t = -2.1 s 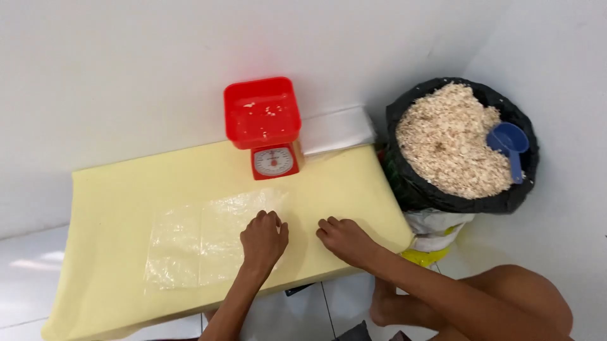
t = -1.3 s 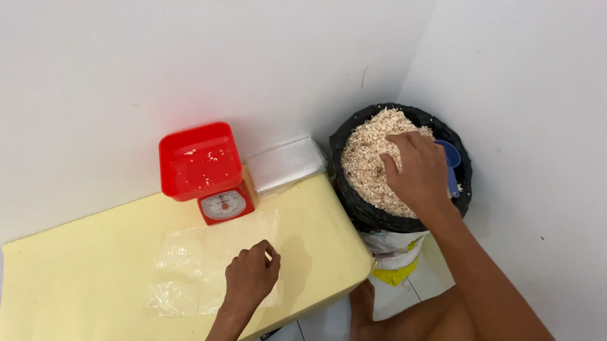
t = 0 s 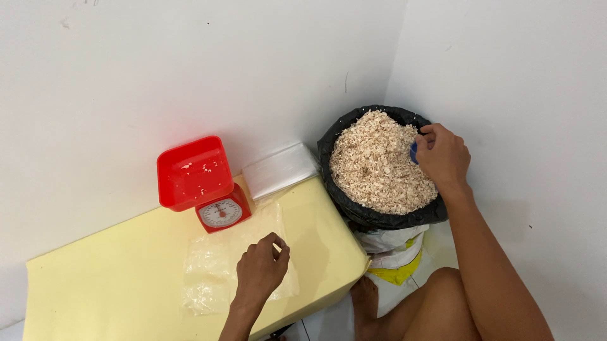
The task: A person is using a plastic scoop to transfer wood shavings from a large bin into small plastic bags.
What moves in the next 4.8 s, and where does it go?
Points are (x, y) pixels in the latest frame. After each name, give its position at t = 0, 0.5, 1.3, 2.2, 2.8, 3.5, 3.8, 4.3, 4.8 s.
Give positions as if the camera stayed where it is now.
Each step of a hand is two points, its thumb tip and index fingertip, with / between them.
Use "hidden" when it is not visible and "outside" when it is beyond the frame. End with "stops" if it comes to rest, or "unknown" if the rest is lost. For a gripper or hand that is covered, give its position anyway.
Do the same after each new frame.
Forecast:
blue plastic scoop: (414, 153) (414, 153) (414, 153) (414, 153) (414, 153) (414, 153) (414, 153) (432, 158) (431, 146)
clear plastic bag: (232, 260) (232, 260) (245, 264) (274, 246) (281, 236) (278, 255) (291, 227) (285, 243) (302, 231)
left hand: (283, 253)/(282, 255) (284, 253)/(283, 254) (279, 233)/(282, 241) (272, 224)/(268, 245) (277, 196)/(274, 210) (294, 215)/(283, 235) (284, 211)/(282, 235) (298, 199)/(294, 220) (316, 189)/(315, 206)
right hand: (420, 141)/(424, 135) (439, 145)/(438, 141) (327, 197)/(326, 174) (311, 197)/(306, 191) (318, 180)/(313, 170) (326, 198)/(319, 188) (342, 173)/(333, 167) (433, 158)/(444, 160) (438, 162)/(445, 163)

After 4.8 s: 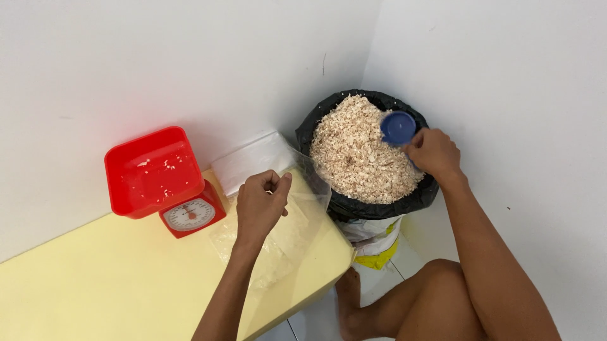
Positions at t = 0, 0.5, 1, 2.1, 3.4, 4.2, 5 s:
blue plastic scoop: (400, 132) (387, 115) (399, 119) (393, 135) (393, 137) (394, 129) (358, 130)
clear plastic bag: (275, 225) (275, 226) (276, 227) (279, 222) (282, 221) stops
left hand: (287, 181)/(288, 199) (289, 183)/(290, 198) (293, 182)/(292, 197) (295, 179)/(296, 192) (298, 172)/(299, 183) (299, 172)/(300, 183) (306, 167)/(307, 177)
right hand: (408, 148)/(415, 148) (413, 131)/(406, 122) (420, 131)/(411, 127) (411, 140)/(402, 138) (415, 141)/(407, 140) (419, 139)/(411, 136) (390, 134)/(378, 131)

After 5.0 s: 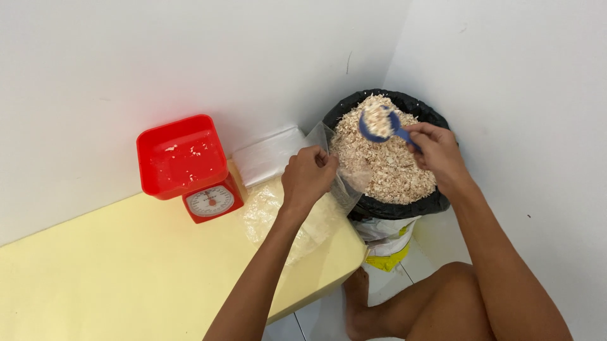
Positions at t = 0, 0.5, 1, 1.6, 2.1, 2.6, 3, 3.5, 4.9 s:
blue plastic scoop: (384, 127) (351, 158) (342, 161) (337, 161) (324, 163) (304, 173) (281, 188) (278, 184) (309, 179)
clear plastic bag: (305, 207) (304, 204) (303, 203) (293, 207) (279, 215) (264, 223) (259, 230) (259, 235) (290, 227)
left hand: (330, 160)/(330, 170) (325, 157)/(323, 168) (318, 158)/(318, 167) (302, 159)/(303, 170) (290, 162)/(291, 177) (266, 176)/(270, 187) (255, 186)/(253, 201) (258, 196)/(257, 207) (283, 184)/(289, 193)
right hand: (414, 134)/(401, 130) (373, 155)/(364, 154) (363, 156)/(355, 156) (353, 158)/(356, 160) (341, 160)/(343, 158) (316, 166)/(320, 163) (293, 179)/(294, 180) (291, 178)/(292, 174) (322, 177)/(321, 173)

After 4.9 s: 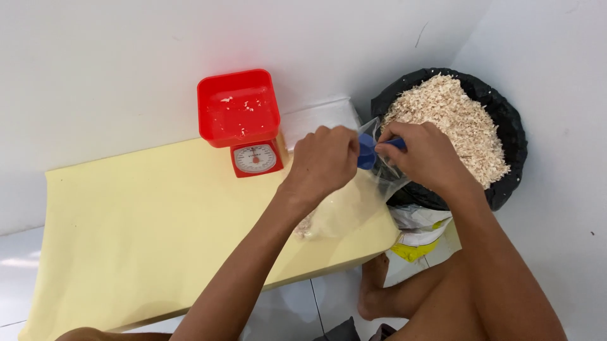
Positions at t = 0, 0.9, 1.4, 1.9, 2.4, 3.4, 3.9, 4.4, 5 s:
blue plastic scoop: (369, 150) (380, 147) (468, 107) (448, 131) (500, 107) (481, 122) (482, 125) (474, 126) (476, 127)
clear plastic bag: (341, 194) (348, 186) (349, 184) (346, 186) (348, 185) (352, 187) (350, 185) (354, 185) (355, 186)
left hand: (343, 150)/(348, 160) (355, 141)/(355, 122) (371, 141)/(371, 125) (369, 143)/(368, 124) (370, 142)/(369, 124) (376, 146)/(373, 125) (375, 145)/(373, 124) (378, 147)/(375, 123) (379, 146)/(380, 121)
right hand: (384, 149)/(383, 146) (394, 140)/(395, 137) (492, 114)/(490, 111) (471, 114)/(472, 126) (521, 102)/(512, 111) (495, 115)/(488, 132) (505, 119)/(499, 127) (498, 121)/(496, 125) (504, 121)/(500, 127)

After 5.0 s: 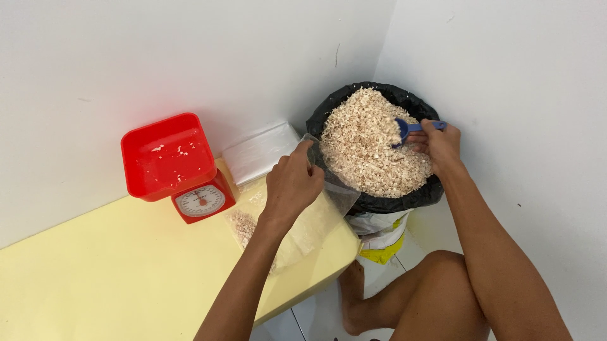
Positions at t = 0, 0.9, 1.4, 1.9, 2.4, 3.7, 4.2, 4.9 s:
blue plastic scoop: (405, 130) (409, 123) (396, 118) (325, 159) (306, 164) (285, 182) (279, 189) (313, 166)
clear plastic bag: (298, 215) (299, 215) (297, 213) (287, 214) (272, 218) (250, 237) (261, 217) (286, 198)
left hand: (311, 172)/(309, 146) (312, 170)/(308, 145) (319, 169)/(314, 145) (296, 168)/(294, 142) (270, 176)/(271, 145) (248, 184)/(255, 152) (239, 193)/(214, 159) (280, 246)/(248, 214)
right hand: (426, 121)/(424, 126) (444, 115)/(441, 119) (431, 107)/(424, 110) (338, 137)/(336, 133) (321, 145)/(316, 141) (279, 180)/(276, 175) (293, 168)/(289, 167) (333, 148)/(327, 147)

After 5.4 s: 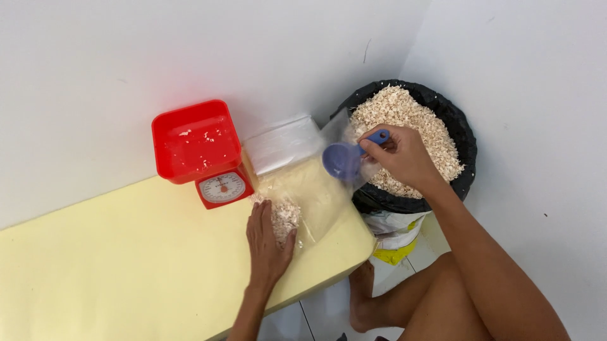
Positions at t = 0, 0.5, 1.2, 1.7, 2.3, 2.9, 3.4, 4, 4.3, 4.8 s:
blue plastic scoop: (347, 158) (313, 178) (303, 127) (360, 102) (388, 124) (411, 125) (429, 122) (426, 127) (424, 128) (421, 131)
clear plastic bag: (313, 188) (302, 209) (203, 216) (165, 244) (271, 222) (285, 209) (299, 203) (303, 202) stops
left hand: (294, 231)/(269, 204) (302, 187)/(292, 205) (133, 218)/(134, 230) (72, 255)/(74, 255) (285, 180)/(295, 152) (316, 164)/(312, 142) (341, 168)/(331, 141) (333, 157)/(329, 145) (345, 163)/(336, 137) (340, 164)/(332, 136)
right hand: (364, 148)/(360, 143) (322, 175)/(320, 168) (354, 123)/(349, 115) (395, 95)/(395, 94) (406, 113)/(406, 110) (430, 117)/(426, 116) (440, 119)/(436, 120) (441, 120)/(437, 123) (439, 119)/(434, 125) (446, 124)/(439, 130)

